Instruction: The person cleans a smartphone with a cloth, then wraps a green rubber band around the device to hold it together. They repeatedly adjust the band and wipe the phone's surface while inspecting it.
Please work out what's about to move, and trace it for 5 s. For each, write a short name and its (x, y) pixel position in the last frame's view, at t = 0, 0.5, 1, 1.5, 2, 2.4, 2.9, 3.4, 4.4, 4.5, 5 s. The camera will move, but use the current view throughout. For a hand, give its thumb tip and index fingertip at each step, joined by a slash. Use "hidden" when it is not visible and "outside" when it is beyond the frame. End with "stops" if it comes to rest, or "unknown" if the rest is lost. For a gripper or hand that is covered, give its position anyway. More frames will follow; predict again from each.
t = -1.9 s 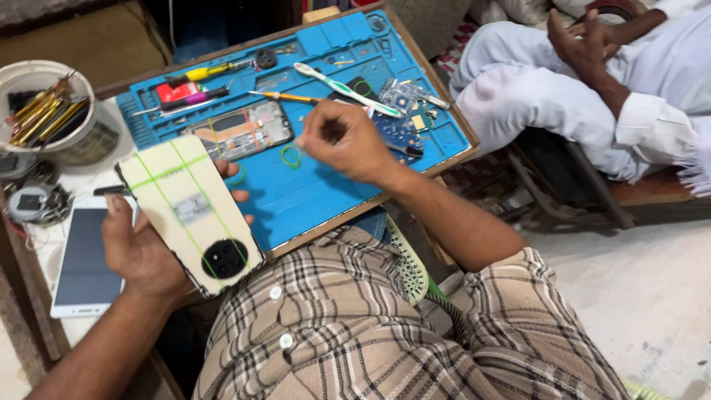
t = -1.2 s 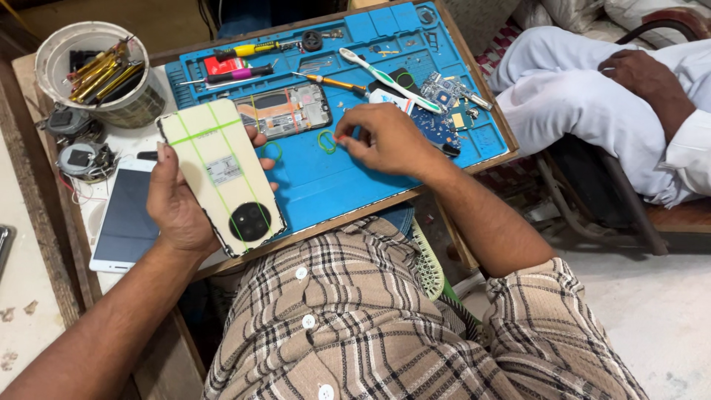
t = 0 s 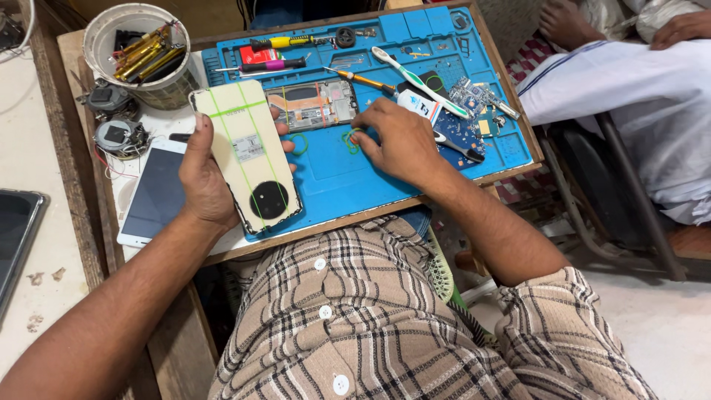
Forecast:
cream-backed smartphone: (247, 156) (251, 155) (264, 169) (306, 212) (342, 210) (324, 170) (321, 157) (320, 154) (312, 153) (312, 158) (224, 113)
yellow rubber band: hidden (362, 122) (364, 107) (378, 105) (395, 102) (381, 115) (377, 116) (373, 122) (277, 165) (282, 149) (330, 147)
green rubber band: (351, 141) (354, 127) (351, 119) (346, 121) stops
left hand: (197, 113)/(270, 109) (203, 114)/(276, 113) (208, 117)/(291, 122) (282, 173)/(341, 171) (339, 258)/(359, 227) (307, 233)/(297, 149) (307, 221)/(280, 128) (310, 215)/(278, 125) (309, 195)/(305, 151) (299, 202)/(313, 151) (229, 155)/(266, 114)
right hand: (355, 139)/(358, 128) (361, 129)/(362, 123) (370, 113)/(365, 113) (446, 393)/(437, 398) (407, 134)/(388, 92) (364, 181)/(375, 92) (364, 163)/(370, 99) (366, 156)/(371, 103) (324, 206)/(265, 134) (338, 177)/(281, 88) (403, 140)/(402, 147)

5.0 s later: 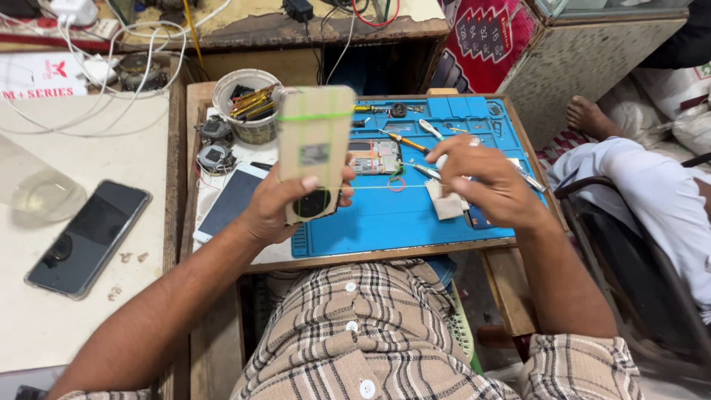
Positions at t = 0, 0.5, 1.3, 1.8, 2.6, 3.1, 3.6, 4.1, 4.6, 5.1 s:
cream-backed smartphone: (313, 153) (293, 150) (325, 187) (321, 182) (331, 105) (331, 104) (295, 129) (298, 166) (304, 170) (280, 147)
yellow rubber band: (389, 187) (455, 187) (342, 186) (311, 174) (341, 118) (340, 116) (304, 137) (298, 167) (303, 169) (280, 147)
left hand: (312, 183)/(341, 158) (279, 173)/(337, 147) (304, 216)/(312, 157) (317, 203)/(309, 140) (321, 155)/(258, 75) (307, 146)/(267, 59) (260, 133)/(320, 122) (252, 125)/(336, 143) (225, 136)/(335, 160) (227, 122)/(306, 123)
right hand: (449, 187)/(447, 194) (478, 182)/(458, 110) (372, 261)/(310, 157) (332, 236)/(315, 139) (341, 172)/(368, 60) (333, 171)/(368, 63) (293, 201)/(328, 88) (351, 148)/(336, 82) (344, 181)/(324, 86) (334, 168)/(328, 117)

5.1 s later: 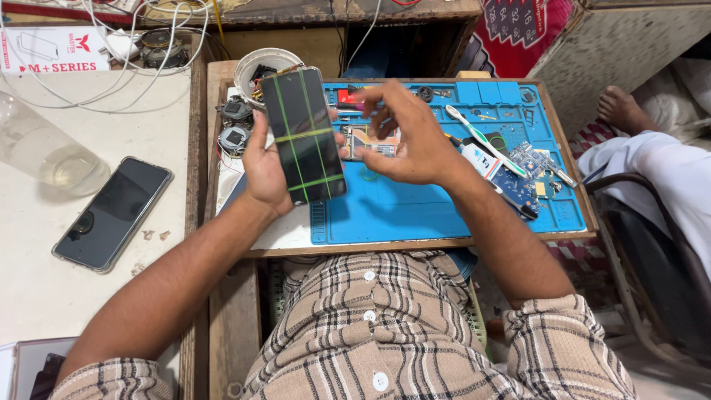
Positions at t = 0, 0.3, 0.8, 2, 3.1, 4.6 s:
cream-backed smartphone: (303, 134) (280, 124) (281, 123) (298, 116) (310, 119) (372, 175)
white cleaning cloth: (476, 191) (476, 191) (476, 191) (476, 191) (476, 191) (429, 167)
yellow rubber band: (303, 134) (280, 122) (281, 120) (299, 119) (311, 122) (371, 178)
left hand: (252, 106)/(332, 111) (214, 107)/(302, 93) (222, 103)/(303, 90) (267, 122)/(322, 107) (275, 113)/(333, 113) (320, 142)/(395, 170)
right hand: (359, 160)/(356, 106) (339, 180)/(334, 154) (336, 172)/(336, 155) (327, 184)/(334, 134) (332, 190)/(343, 122) (427, 182)/(431, 177)

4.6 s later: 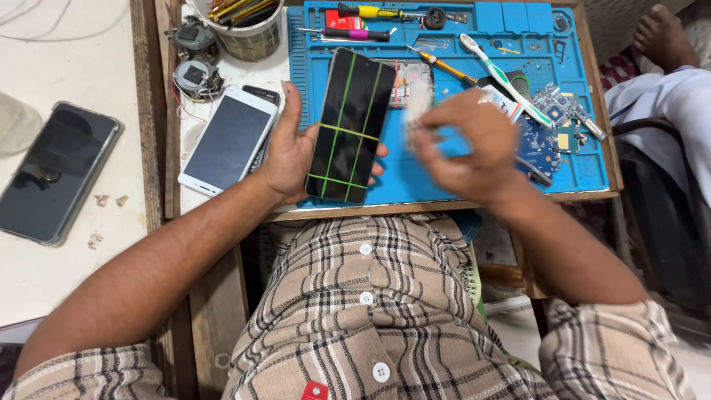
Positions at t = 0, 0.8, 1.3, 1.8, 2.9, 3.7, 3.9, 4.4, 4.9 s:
cream-backed smartphone: (350, 127) (350, 129) (353, 126) (356, 126) (343, 130) (349, 144) (350, 147) stops
white cleaning cloth: (418, 114) (348, 139) (337, 163) (326, 158) (391, 155) (362, 101) (353, 126) (366, 95) (370, 100)
yellow rubber band: (349, 131) (327, 129) (329, 134) hidden (341, 134) (350, 147) (332, 144) (348, 149) (352, 149)
left hand: (282, 88)/(378, 119) (279, 84)/(362, 113) (284, 96)/(361, 122) (288, 93)/(359, 143) (273, 91)/(359, 117) (299, 102)/(375, 141) (298, 108)/(365, 125) (294, 100)/(376, 144) (287, 97)/(377, 143)
right hand: (416, 134)/(421, 128) (366, 183)/(342, 162) (345, 198)/(325, 185) (338, 196)/(329, 186) (396, 123)/(398, 107) (373, 132)/(363, 110) (362, 152)/(346, 136) (369, 136)/(352, 111) (383, 132)/(362, 116)

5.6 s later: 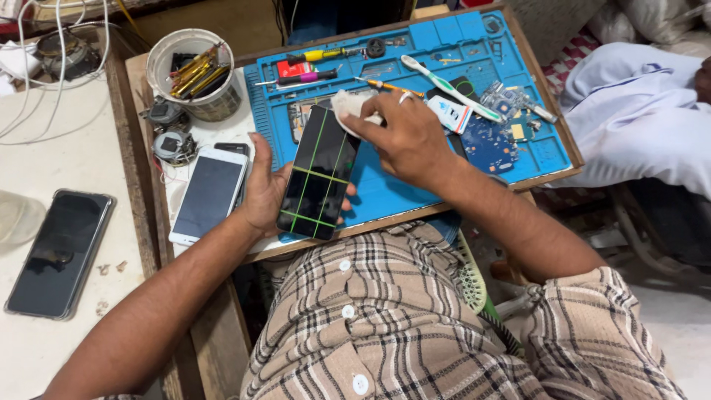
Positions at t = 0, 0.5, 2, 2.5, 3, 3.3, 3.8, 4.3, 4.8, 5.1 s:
cream-backed smartphone: (321, 172) (316, 164) (319, 154) (315, 153) (309, 155) (306, 153) (311, 161) (246, 129) (259, 135) (279, 143)
white cleaning cloth: (351, 110) (362, 109) (298, 191) (307, 187) (309, 189) (333, 206) (437, 105) (456, 106) stops
yellow rubber band: (321, 174) (316, 166) (316, 160) (307, 157) (309, 156) (306, 156) (310, 166) (252, 134) (264, 141) (280, 151)
green rubber band: hidden hidden hidden hidden hidden hidden hidden (330, 147) (338, 188) (344, 218)
left hand: (250, 137)/(347, 162) (241, 136)/(340, 157) (248, 127)/(334, 140) (242, 128)/(336, 141) (236, 131)/(331, 136) (229, 134)/(330, 137) (238, 138)/(334, 139) (160, 124)/(271, 104) (193, 126)/(283, 110) (205, 122)/(305, 124)
right hand: (378, 140)/(347, 121) (378, 139)/(355, 125) (325, 213)/(296, 202) (338, 220)/(312, 201) (333, 216)/(313, 198) (368, 221)/(353, 209) (443, 102)/(448, 76) (391, 154)/(386, 146) (334, 154)/(334, 145) (350, 256)/(349, 247)

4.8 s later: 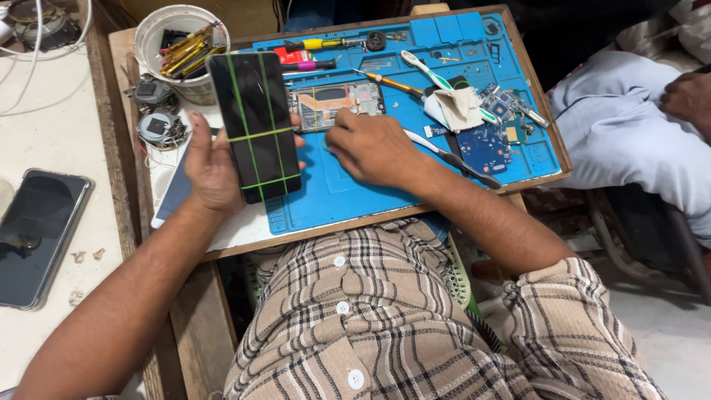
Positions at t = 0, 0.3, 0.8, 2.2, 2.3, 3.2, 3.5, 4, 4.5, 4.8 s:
cream-backed smartphone: (256, 128) (276, 137) (301, 134) (356, 187) (350, 180) (219, 120) (227, 125) (293, 151) (304, 165) (307, 158)
yellow rubber band: (260, 134) (277, 145) hidden hidden hidden (235, 142) (243, 145) hidden hidden hidden
green rubber band: (335, 187) (341, 218) (354, 284) (361, 172) (357, 172) outside (317, 57) (323, 152) (307, 170) (318, 150)
left hand: (186, 114)/(281, 103) (199, 110)/(304, 118) (317, 172)/(324, 125) (343, 220)/(359, 156) (344, 215)/(360, 156) (254, 156)/(273, 71) (269, 158)/(272, 79) (297, 190)/(304, 133) (301, 202)/(303, 152) (295, 199)/(295, 126)
right hand: (331, 151)/(332, 141) (347, 257)/(346, 248) (382, 265)/(364, 280) (381, 204)/(362, 139) (390, 182)/(372, 145) (454, 31)/outside (413, 20)/outside (333, 198)/(300, 130) (315, 192)/(301, 157) (350, 167)/(332, 141)

